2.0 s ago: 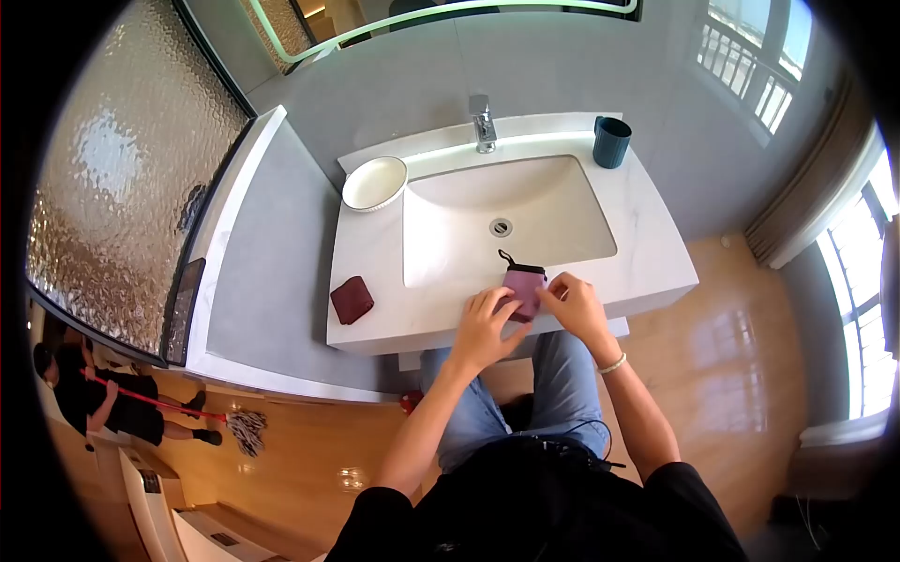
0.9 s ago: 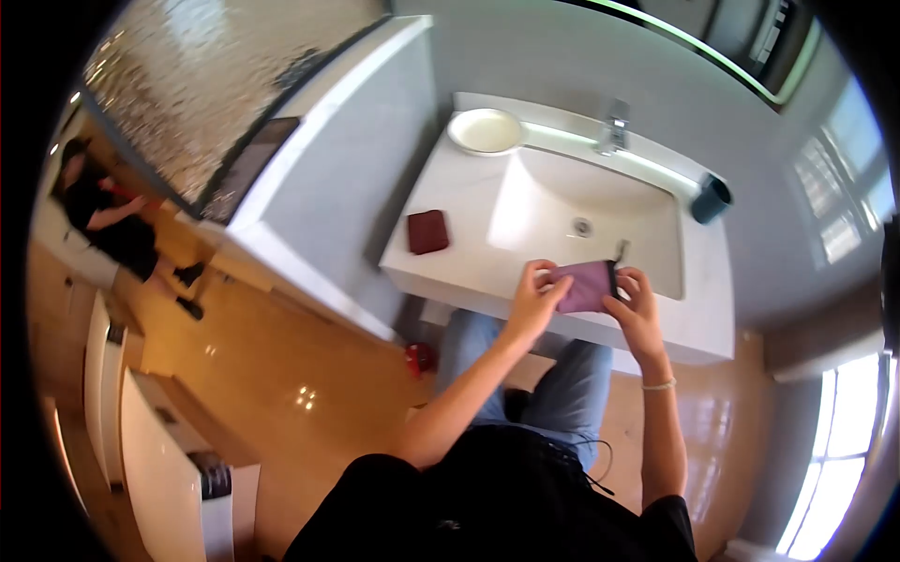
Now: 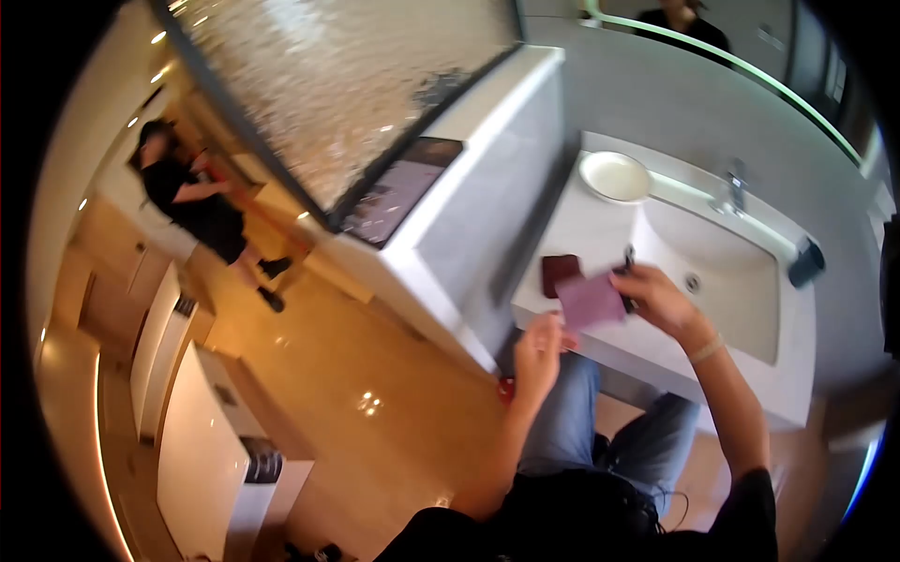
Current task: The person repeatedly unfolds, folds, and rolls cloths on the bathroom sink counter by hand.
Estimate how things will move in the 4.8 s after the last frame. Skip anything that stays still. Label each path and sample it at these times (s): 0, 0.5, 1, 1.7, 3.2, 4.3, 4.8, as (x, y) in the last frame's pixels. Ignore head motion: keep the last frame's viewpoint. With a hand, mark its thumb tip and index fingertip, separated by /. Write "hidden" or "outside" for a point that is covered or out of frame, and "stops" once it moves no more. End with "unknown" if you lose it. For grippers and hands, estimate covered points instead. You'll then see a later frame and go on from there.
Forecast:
purple and gray cloth with black trim: (592, 299) (611, 247) stops
maroon cloth: (560, 273) (566, 273) (666, 347) (725, 349) (843, 382) (820, 322) (807, 307)
left hand: (555, 322)/(560, 315) (571, 278)/(557, 266) (685, 331)/(674, 339) (716, 334)/(714, 349) (878, 284)/(873, 268) (823, 251)/(832, 241) (731, 188)/(740, 198)
right hand: (615, 278)/(605, 277) (652, 293)/(656, 280) (672, 366)/(671, 350) (763, 362)/(765, 338) unknown

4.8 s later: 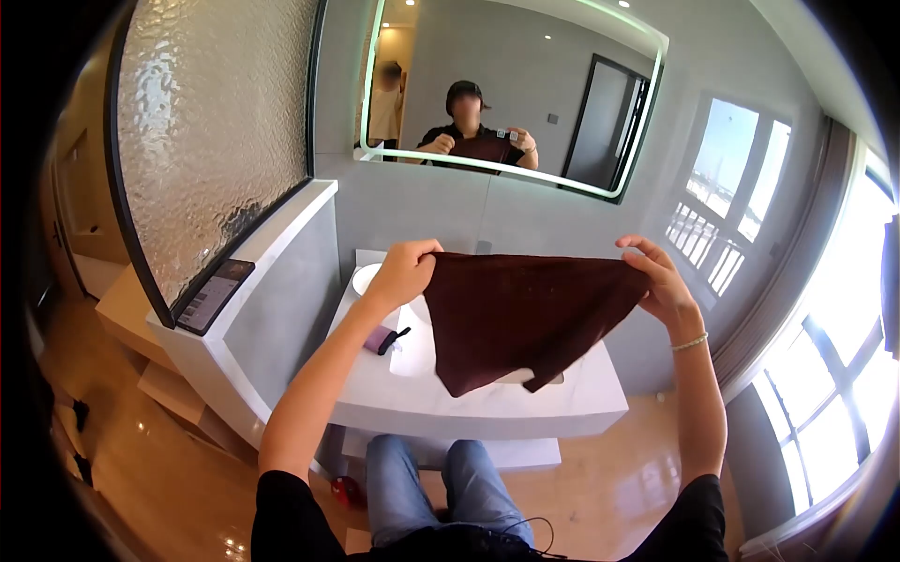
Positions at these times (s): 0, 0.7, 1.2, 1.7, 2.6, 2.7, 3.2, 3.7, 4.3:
maroon cloth: (523, 315) (483, 368) (478, 352) (512, 286) (491, 350) (490, 364) (484, 389) stops
left hand: (427, 259)/(439, 264) (439, 310)/(435, 314) (429, 289)/(427, 291) (432, 237)/(436, 241) (444, 292)/(441, 292) (440, 328)/(438, 327) (427, 389)/(429, 385) (421, 398)/(428, 395) (414, 389)/(419, 385)
right hand: (627, 254)/(617, 245) (547, 327)/(545, 329) (537, 305)/(537, 306) (598, 273)/(596, 271) (554, 310)/(553, 311) (554, 341)/(554, 339) (542, 400)/(543, 396) stops

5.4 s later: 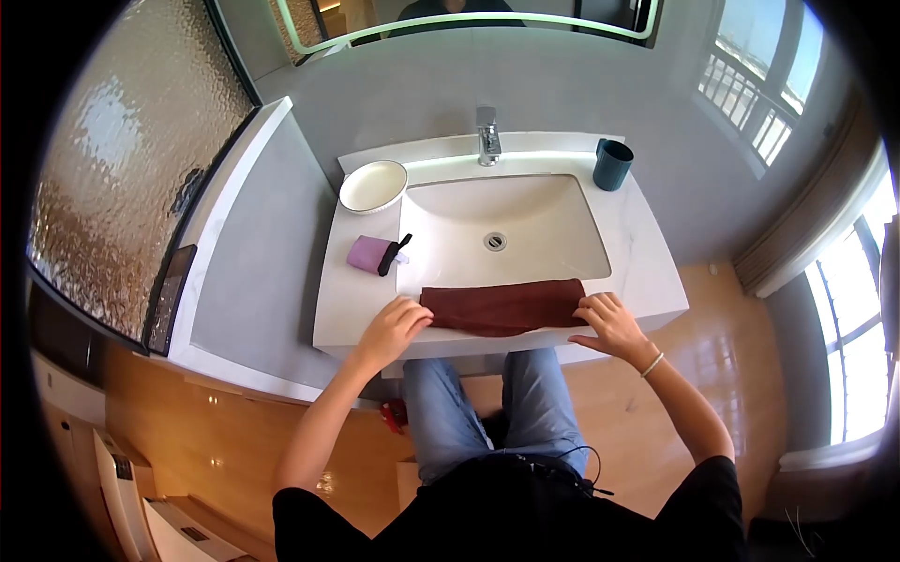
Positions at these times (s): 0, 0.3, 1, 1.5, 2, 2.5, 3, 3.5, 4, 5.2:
maroon cloth: (502, 306) (499, 314) (496, 317) (496, 298) (497, 300) (497, 289) (500, 299) (500, 300) (497, 299) (489, 304)
left hand: (428, 322)/(432, 309) (422, 340)/(428, 333) (435, 292)/(425, 295) (432, 267)/(425, 269) (421, 307)/(419, 303) (422, 281)/(419, 278) (420, 308)/(421, 302) (432, 324)/(431, 316) (478, 301)/(466, 272) (471, 277)/(466, 264)
right hand: (578, 329)/(580, 315) (586, 325)/(585, 320) (563, 281)/(566, 273) (561, 262)/(562, 258) (577, 288)/(577, 283) (577, 259)/(579, 254) (583, 287)/(584, 281) (576, 310)/(575, 296) (524, 298)/(528, 273) (507, 279)/(509, 267)

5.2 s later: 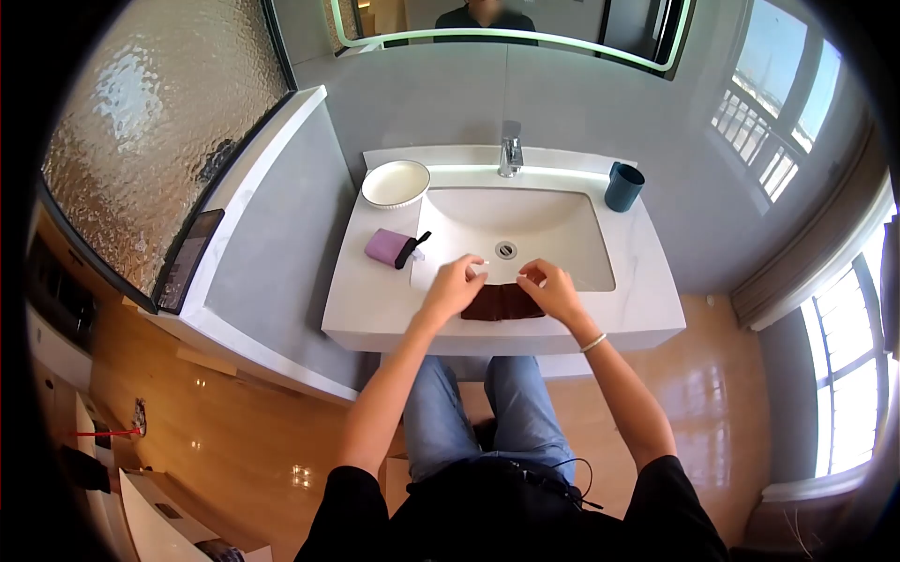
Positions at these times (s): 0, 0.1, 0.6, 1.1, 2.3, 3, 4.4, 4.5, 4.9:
purple and gray cloth with black trim: (391, 249) (391, 249) (391, 249) (391, 249) (391, 249) (437, 250) (516, 292) (539, 263) (519, 235)
maroon cloth: (502, 302) (502, 302) (506, 297) (465, 316) (355, 287) stops
left hand: (486, 277)/(481, 265) (486, 278)/(481, 269) (493, 287)/(481, 284) (451, 311)/(466, 311) (351, 265)/(338, 275) (436, 248)/(432, 258) (485, 261)/(504, 271) (499, 232)/(521, 234) (490, 185)/(496, 175)
right hand: (520, 282)/(522, 272) (520, 288)/(523, 275) (530, 286)/(539, 283) (482, 324)/(474, 313) (439, 386)/(437, 388) (523, 390)/(517, 385) (588, 252)/(561, 250) (606, 238)/(577, 225) (614, 223)/(595, 225)

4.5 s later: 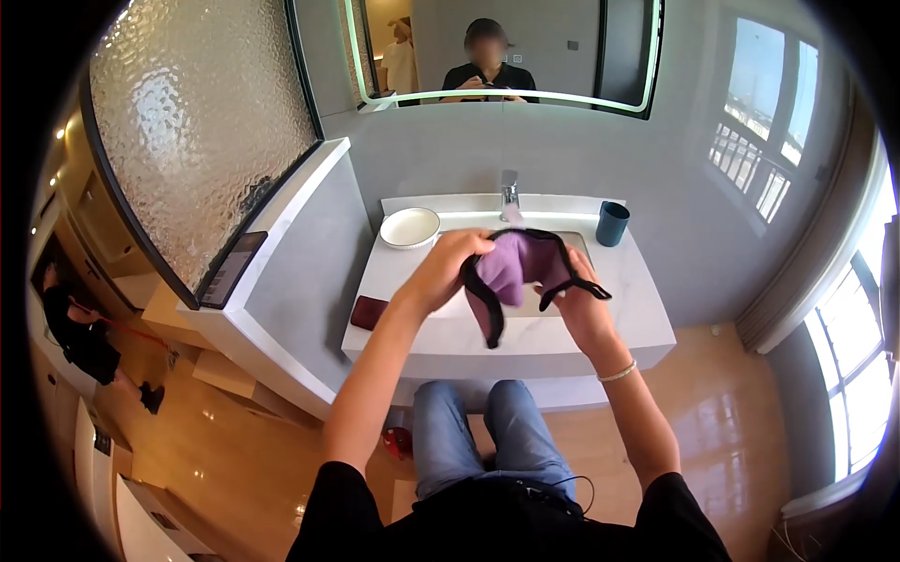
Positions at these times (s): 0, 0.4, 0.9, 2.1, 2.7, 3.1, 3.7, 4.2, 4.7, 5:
purple and gray cloth with black trim: (520, 271) (503, 251) (505, 273) (501, 308) (505, 322) (503, 324) stops
left hand: (487, 246)/(506, 250) (481, 214)/(486, 208) (455, 258)/(468, 248) (459, 280)/(447, 278) (450, 337)/(454, 331) (449, 348)/(453, 342) (445, 331)/(438, 321) (444, 313)/(433, 312) (488, 320)/(475, 298) (479, 337)/(478, 315)
right hand: (573, 250)/(552, 244) (577, 237)/(564, 241) (565, 269)/(565, 256) (557, 272)/(559, 275) (567, 335)/(566, 331) (566, 336)/(564, 330) (562, 313)/(565, 308) (550, 309)/(555, 306) (510, 308)/(513, 301) (519, 333)/(517, 310)

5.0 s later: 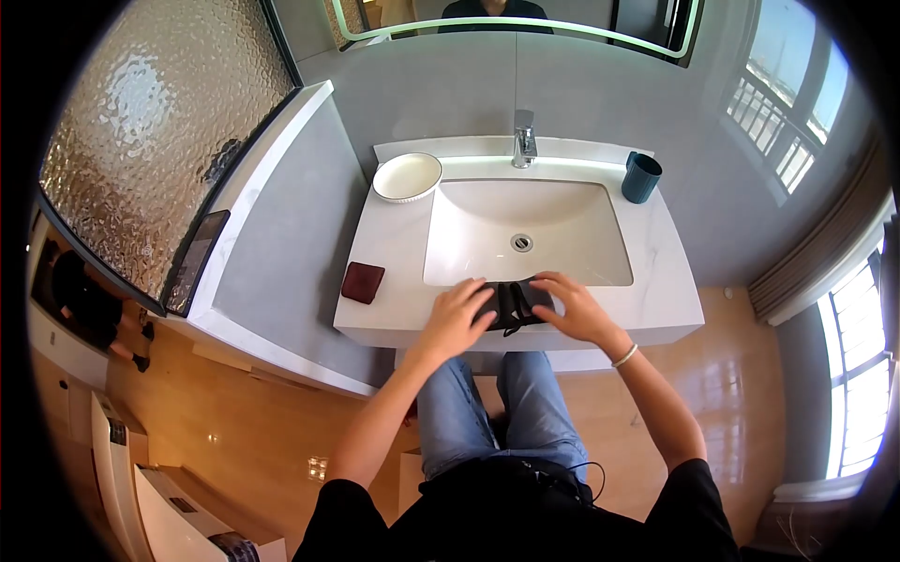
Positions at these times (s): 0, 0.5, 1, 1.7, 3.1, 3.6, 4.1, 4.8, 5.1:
purple and gray cloth with black trim: (513, 305) (513, 304) (507, 299) (504, 294) (516, 301) (507, 299) (518, 296) (542, 297) (528, 299)
left hand: (491, 314)/(489, 288) (504, 320)/(493, 289) (516, 342)/(522, 318) (508, 327)/(509, 315) (513, 289)/(515, 282) (482, 277)/(461, 263) (500, 290)/(482, 296) (547, 330)/(543, 301) (549, 352)/(536, 312)
right hand: (538, 312)/(536, 283) (532, 322)/(529, 299) (533, 325)/(534, 303) (529, 325)/(525, 311) (536, 319)/(530, 309) (530, 331)/(522, 315) (531, 342)/(528, 316) (555, 300)/(556, 282) (542, 301)/(546, 283)

